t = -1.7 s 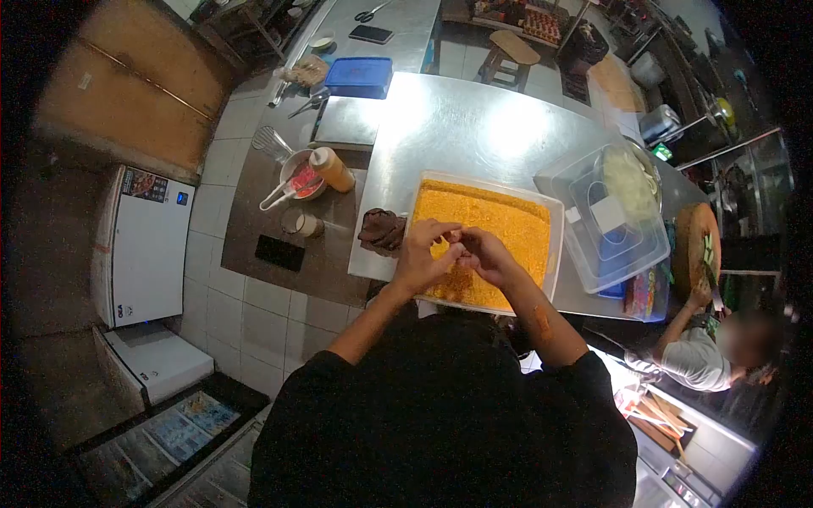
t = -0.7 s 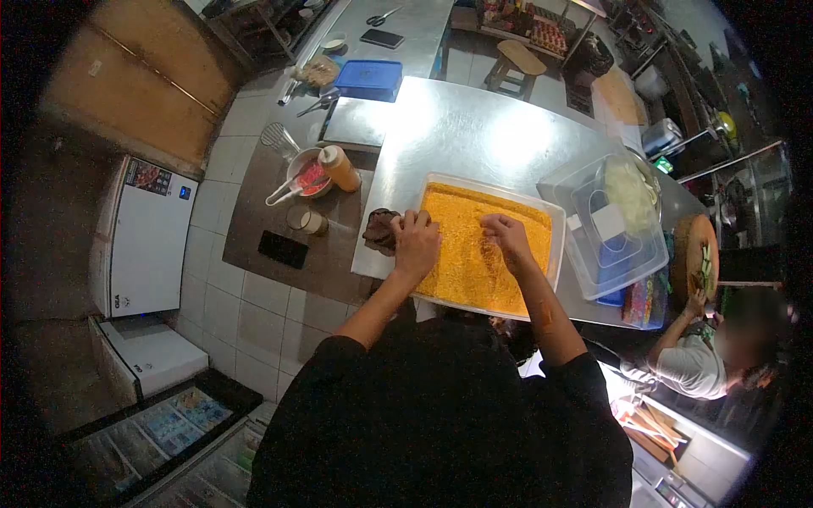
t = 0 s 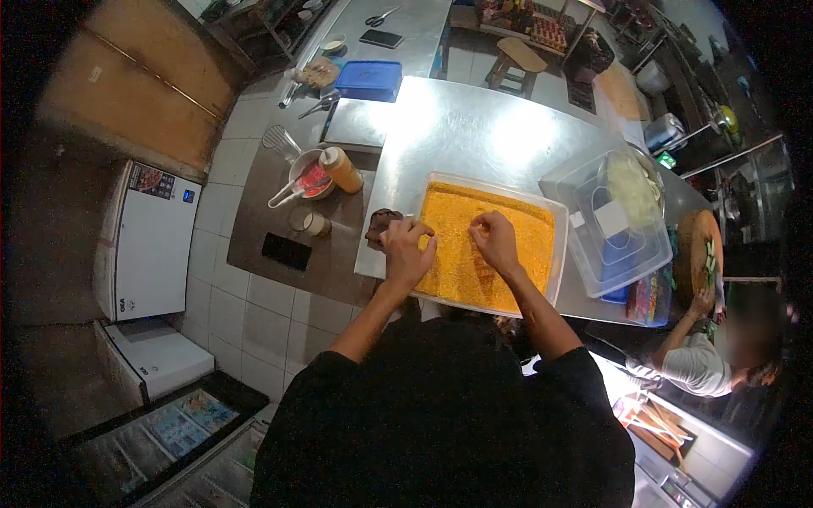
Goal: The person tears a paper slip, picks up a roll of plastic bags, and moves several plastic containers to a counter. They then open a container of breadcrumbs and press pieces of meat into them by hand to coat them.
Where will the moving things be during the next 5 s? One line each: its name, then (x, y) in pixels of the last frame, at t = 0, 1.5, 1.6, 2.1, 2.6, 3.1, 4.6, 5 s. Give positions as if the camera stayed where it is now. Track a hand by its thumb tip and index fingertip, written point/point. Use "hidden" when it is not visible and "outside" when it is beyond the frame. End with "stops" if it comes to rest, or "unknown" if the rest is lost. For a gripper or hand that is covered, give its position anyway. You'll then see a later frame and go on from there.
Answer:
small bunch of breadcrumb clumps: (479, 229) (470, 236) (470, 245) (458, 248) (451, 253) (459, 254) (537, 250) (525, 236)
left hand: (434, 236)/(431, 231) (442, 227)/(439, 221) (450, 229)/(448, 222) (434, 252)/(435, 244) (430, 263)/(428, 259) (438, 248)/(435, 239) (497, 231)/(498, 220) (496, 221)/(494, 217)
right hand: (475, 226)/(476, 218) (469, 231)/(466, 231) (471, 230)/(462, 235) (461, 239)/(452, 247) (454, 242)/(445, 250) (461, 237)/(452, 247) (551, 234)/(538, 237) (521, 234)/(521, 229)

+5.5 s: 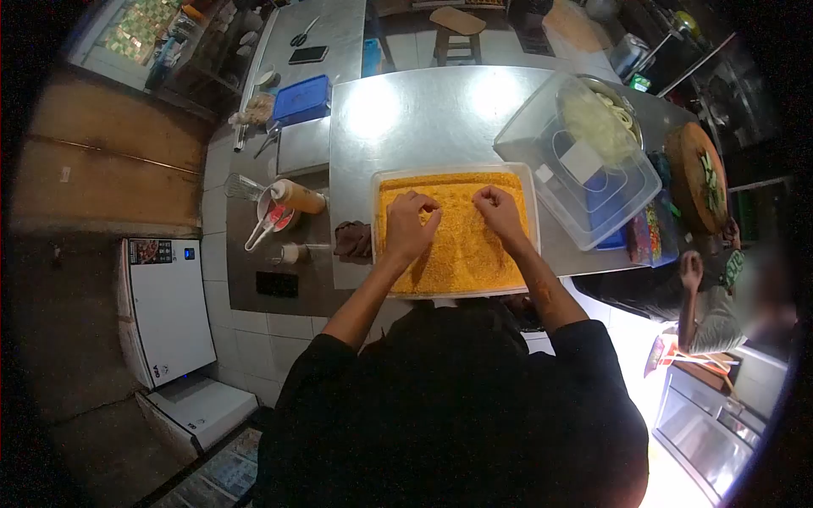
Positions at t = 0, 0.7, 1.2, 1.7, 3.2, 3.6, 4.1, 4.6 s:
small bunch of breadcrumb clumps: (481, 201) (519, 260) (521, 258) hidden hidden hidden hidden hidden
left hand: (440, 210)/(435, 205) (469, 236)/(465, 232) (422, 237)/(417, 234) (408, 248)/(405, 245) (426, 250)/(428, 232) (429, 257)/(424, 233) (426, 254)/(427, 248) (454, 258)/(457, 247)
right hand: (476, 198)/(472, 197) (512, 256)/(519, 256) (518, 255)/(523, 258) (573, 304)/(566, 307) (462, 245)/(460, 224) (472, 262)/(469, 237) (489, 238)/(481, 231) (496, 235)/(488, 227)

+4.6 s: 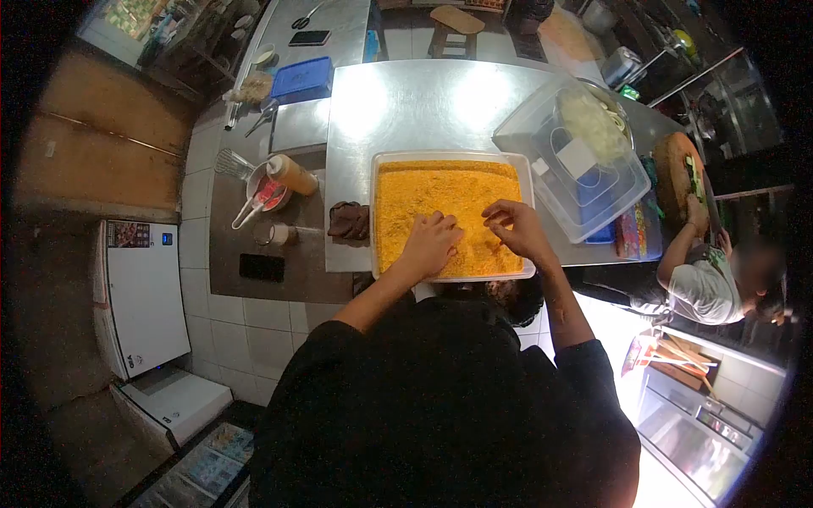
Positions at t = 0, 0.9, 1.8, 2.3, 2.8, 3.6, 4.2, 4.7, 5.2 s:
left hand: (453, 241)/(457, 230) (456, 251)/(454, 242) (466, 234)/(461, 228) (488, 230)/(488, 220) (542, 250)/(549, 238) (401, 236)/(400, 224) (404, 229)/(401, 226) (381, 226)/(378, 227) (374, 231)/(371, 231)
right hand: (496, 221)/(488, 213) (479, 224)/(478, 219) (563, 282)/(559, 283) (566, 309)/(566, 304) (566, 278)/(551, 272) (548, 243)/(550, 236) (436, 245)/(436, 238) (419, 255)/(415, 251) (413, 259)/(414, 256)

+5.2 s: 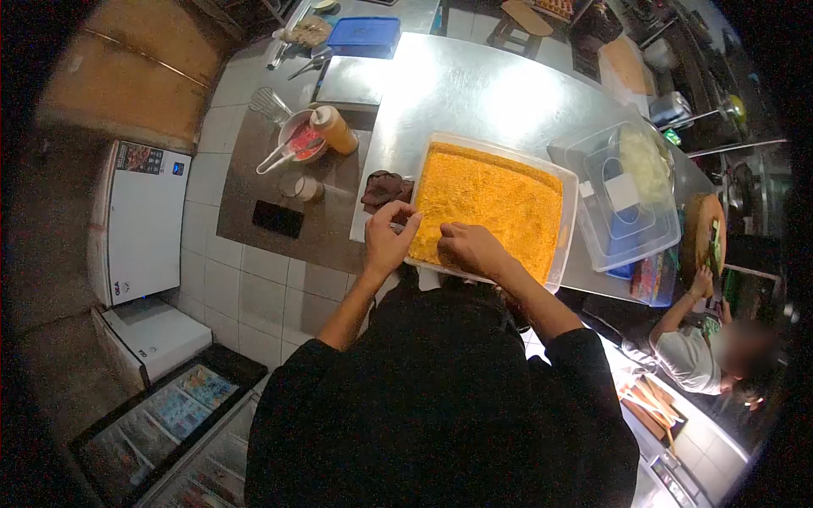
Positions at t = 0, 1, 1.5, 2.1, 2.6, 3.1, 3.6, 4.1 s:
left hand: (417, 211)/(413, 210) (411, 215)/(408, 214) (411, 213)/(407, 213) (414, 212)/(410, 210) (459, 224)/(457, 209) (446, 221)/(446, 202) (460, 226)/(449, 188) (453, 263)/(440, 203)
right hand: (447, 248)/(448, 245) (421, 245)/(423, 240) (423, 244)/(427, 240) (440, 230)/(438, 224) (471, 201)/(451, 209) (575, 289)/(561, 292) (585, 273)/(583, 261) (506, 268)/(541, 224)

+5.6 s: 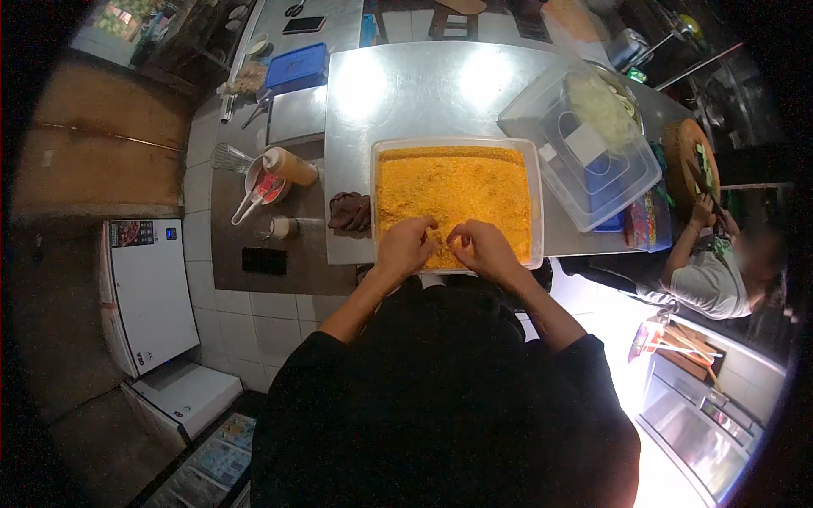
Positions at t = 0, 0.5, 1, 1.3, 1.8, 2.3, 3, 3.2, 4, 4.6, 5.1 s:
left hand: (434, 238)/(431, 228) (429, 249)/(423, 244) (467, 240)/(464, 220) (424, 216)/(419, 208) (421, 221)/(416, 210) (417, 221)/(411, 207) (413, 221)/(408, 210) (413, 222)/(408, 213) (411, 220)/(406, 220) stops
right hand: (458, 244)/(456, 239) (463, 230)/(458, 231) (473, 214)/(451, 221) (533, 228)/(516, 238) (581, 246)/(582, 236) (483, 160)/(499, 147) (500, 178)/(496, 174) (501, 150)/(503, 146) (496, 154)/(500, 151) (490, 148)/(488, 150) (437, 161)/(439, 158)

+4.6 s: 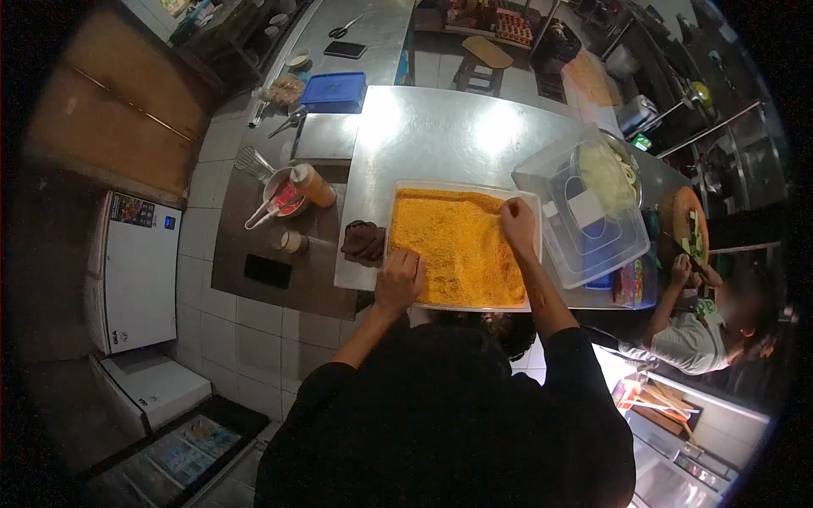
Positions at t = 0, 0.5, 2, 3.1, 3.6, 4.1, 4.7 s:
small bunch of breadcrumb clumps: hidden hidden (472, 242) (492, 289) (491, 293) (469, 294) (483, 290)
left hand: (422, 258)/(416, 257) (421, 257)/(416, 256) (470, 232)/(467, 223) (441, 273)/(437, 265) (419, 263)/(413, 260) (463, 286)/(457, 273) (426, 269)/(421, 262)
right hand: (502, 201)/(499, 203) (453, 206)/(455, 204) (474, 217)/(459, 228) (492, 267)/(484, 279) (492, 270)/(484, 282) (473, 270)/(462, 281) (482, 270)/(475, 282)

